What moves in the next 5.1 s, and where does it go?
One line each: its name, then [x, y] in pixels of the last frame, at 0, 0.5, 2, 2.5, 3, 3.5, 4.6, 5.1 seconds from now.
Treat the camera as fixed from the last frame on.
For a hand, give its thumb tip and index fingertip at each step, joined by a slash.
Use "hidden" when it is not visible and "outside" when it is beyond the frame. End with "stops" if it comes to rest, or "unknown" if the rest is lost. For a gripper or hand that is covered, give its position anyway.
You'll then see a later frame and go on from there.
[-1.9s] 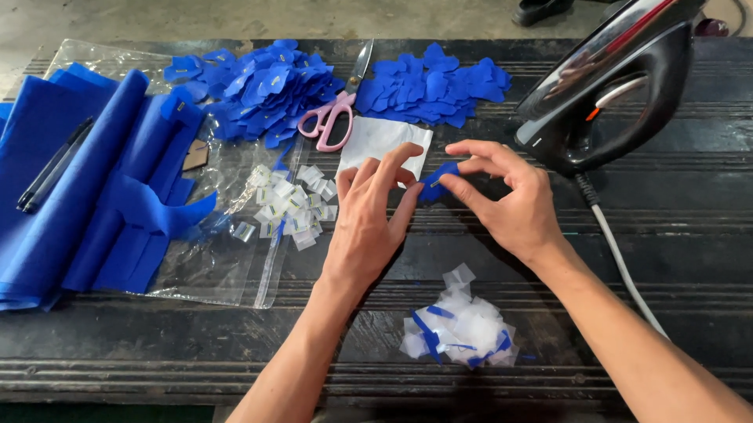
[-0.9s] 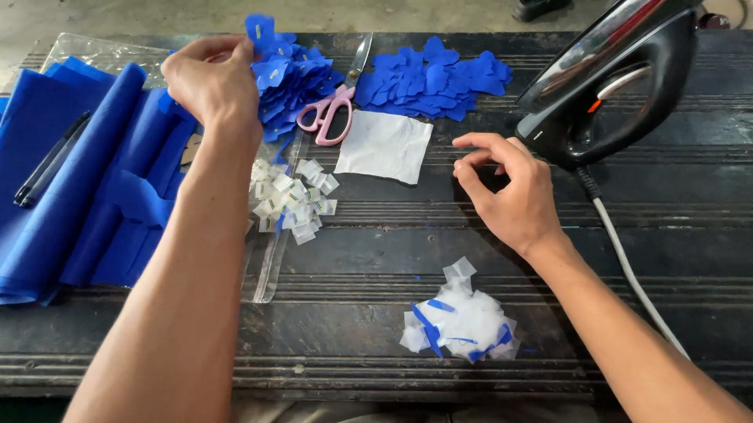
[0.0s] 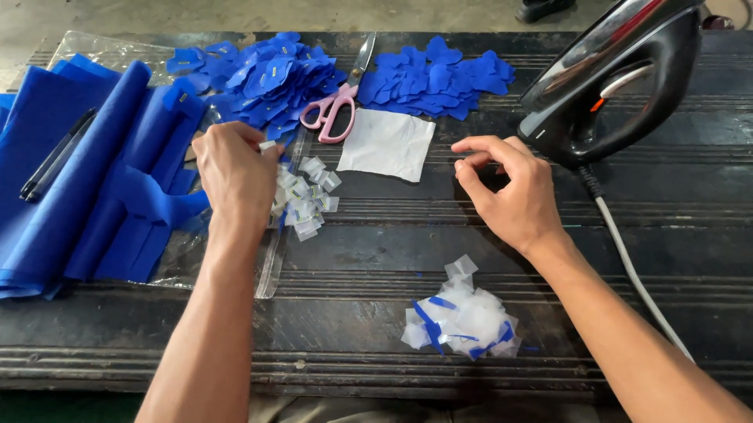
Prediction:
blue fabric cutout: hidden hidden [460, 154] [459, 165] [448, 180] stops
left hand: [277, 150]/[264, 141] [307, 166]/[299, 170] [268, 180]/[265, 142] [385, 170]/[394, 139] [441, 179]/[427, 138] [446, 193]/[439, 189] [408, 182]/[408, 171] [339, 175]/[324, 174]
right hand: [455, 165]/[455, 154] [450, 158]/[454, 124] [464, 164]/[458, 153] [459, 169]/[453, 156] [448, 200]/[466, 125] [458, 181]/[466, 146] [449, 181]/[449, 175] [461, 167]/[456, 166]

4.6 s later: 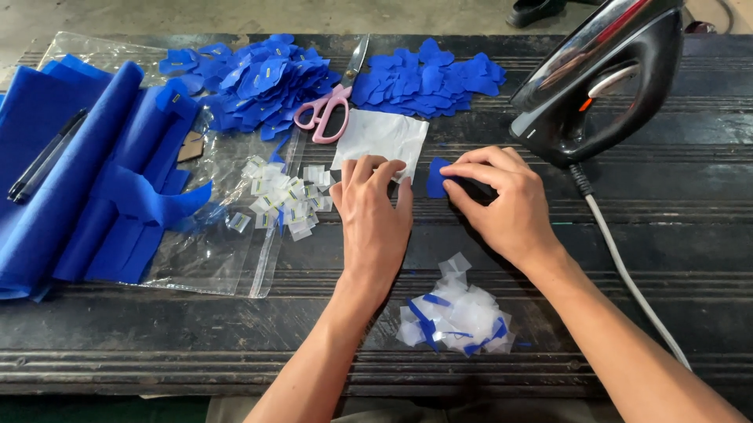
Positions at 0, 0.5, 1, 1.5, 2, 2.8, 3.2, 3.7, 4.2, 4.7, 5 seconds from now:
small translucent label: hidden hidden hidden [425, 152] [439, 172] [445, 176] [438, 177] [436, 177] [442, 182] stops
left hand: [403, 181]/[403, 170] [334, 175]/[319, 174] [313, 169]/[314, 181] [421, 146]/[430, 160] [436, 170]/[443, 173] [436, 179]/[446, 170] [432, 176]/[434, 155] [427, 173]/[434, 165] [426, 193]/[437, 173] [431, 195]/[434, 174] [431, 196]/[435, 173]
right hand: [443, 180]/[443, 174] [455, 166]/[450, 165] [451, 177]/[448, 173] [456, 165]/[454, 150] [439, 179]/[446, 172] [449, 175]/[453, 172] [441, 179]/[450, 176] [433, 188]/[436, 179] [443, 188]/[446, 180] stops

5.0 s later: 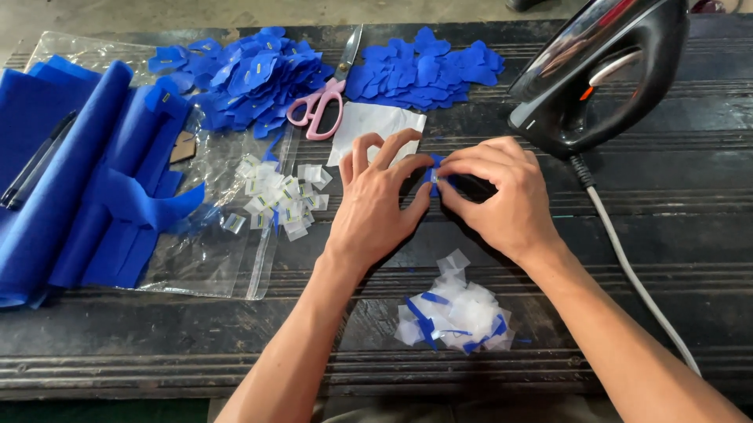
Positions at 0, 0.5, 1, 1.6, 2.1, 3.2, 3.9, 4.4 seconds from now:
white paper sheet: [376, 129] [376, 129] [376, 129] [376, 129] [376, 129] [376, 129] [378, 129] [416, 130]
left hand: [425, 191]/[428, 167] [426, 191]/[427, 167] [428, 190]/[427, 167] [430, 191]/[426, 168] [429, 191]/[427, 168] [408, 186]/[407, 151] [382, 167]/[385, 158] [403, 164]/[413, 154]
right hand: [434, 181]/[443, 175] [434, 180]/[442, 174] [436, 183]/[443, 164] [436, 184]/[443, 162] [436, 184]/[443, 160] [436, 179]/[446, 157] [436, 179]/[445, 155] [464, 149]/[456, 113]

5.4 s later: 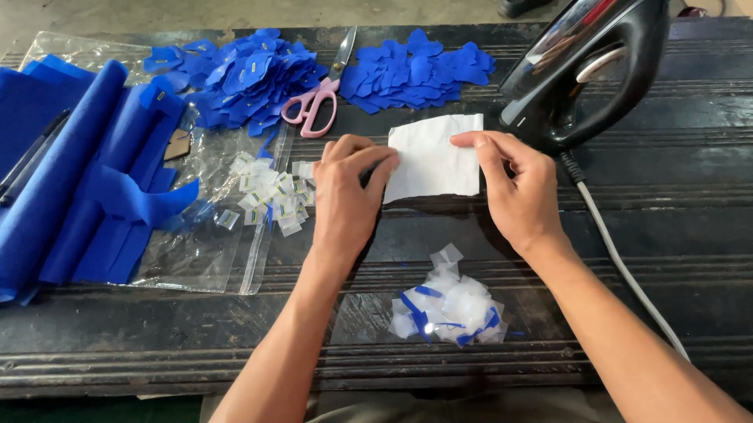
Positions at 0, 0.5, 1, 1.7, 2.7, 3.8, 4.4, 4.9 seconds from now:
black electric iron: [587, 66] [587, 66] [587, 66] [587, 66] [547, 127] [550, 180] [539, 183] [543, 177]
left hand: [395, 160]/[394, 156] [401, 171]/[395, 164] [395, 169]/[394, 155] [402, 169]/[400, 161] stops
right hand: [478, 134]/[451, 140] [489, 137]/[477, 130] [446, 181]/[456, 161] [605, 93]/[652, 113] [521, 79]/[570, 100] [519, 154]/[578, 134] [507, 165]/[558, 134] [514, 156]/[569, 124]

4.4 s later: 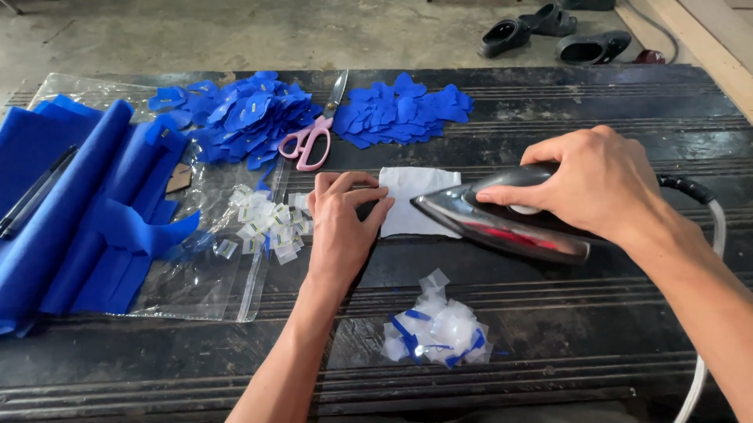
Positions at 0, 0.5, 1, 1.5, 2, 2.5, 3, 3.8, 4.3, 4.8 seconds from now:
black electric iron: [513, 211] [517, 206] [516, 207] [510, 205] [538, 150] [566, 89] [558, 97] stops
white paper sheet: [418, 202] [418, 202] [418, 202] [418, 202] [418, 202] [418, 202] [418, 202] [418, 202] [420, 195] [422, 185]
left hand: [392, 202]/[389, 194] [393, 201]/[388, 193] [392, 202]/[389, 193] [392, 201]/[390, 193] [392, 201]/[387, 192] [391, 202]/[388, 195] [390, 201]/[386, 193] [409, 202]/[395, 178] [421, 231]/[416, 191] [409, 209]/[416, 201]
right hand: [484, 196]/[528, 168] [490, 188]/[537, 159] [491, 191]/[533, 172] [485, 191]/[527, 166] [537, 111]/[561, 138] [621, 66]/[608, 87] [604, 84]/[599, 102] [549, 141]/[582, 160] [456, 190]/[448, 184] [462, 183]/[456, 177]

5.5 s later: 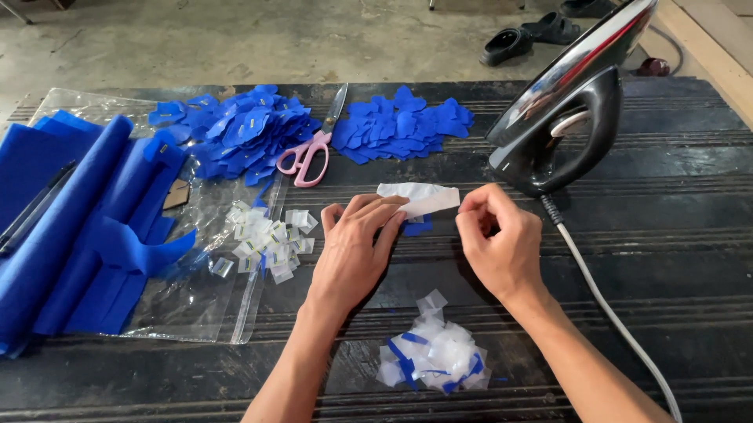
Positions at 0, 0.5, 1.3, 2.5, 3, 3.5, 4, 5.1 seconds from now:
white paper sheet: [419, 199] [414, 180] [366, 187] [347, 180] stops
small translucent label: [415, 219] [415, 219] [415, 219] [415, 219] [415, 219] [413, 222] [413, 221] [431, 300]
left hand: [404, 216]/[410, 218] [383, 209]/[393, 191] [374, 218]/[360, 197] [408, 231]/[404, 210] [403, 232]/[404, 213] [404, 238]/[401, 215] [403, 238]/[402, 216] [394, 220]/[395, 209]
right hand: [471, 207]/[466, 216] [438, 225]/[424, 223] [438, 229]/[424, 226] [423, 219]/[422, 205] [419, 222]/[421, 209] [418, 223]/[421, 213] [417, 224]/[420, 212] [439, 298]/[442, 288]

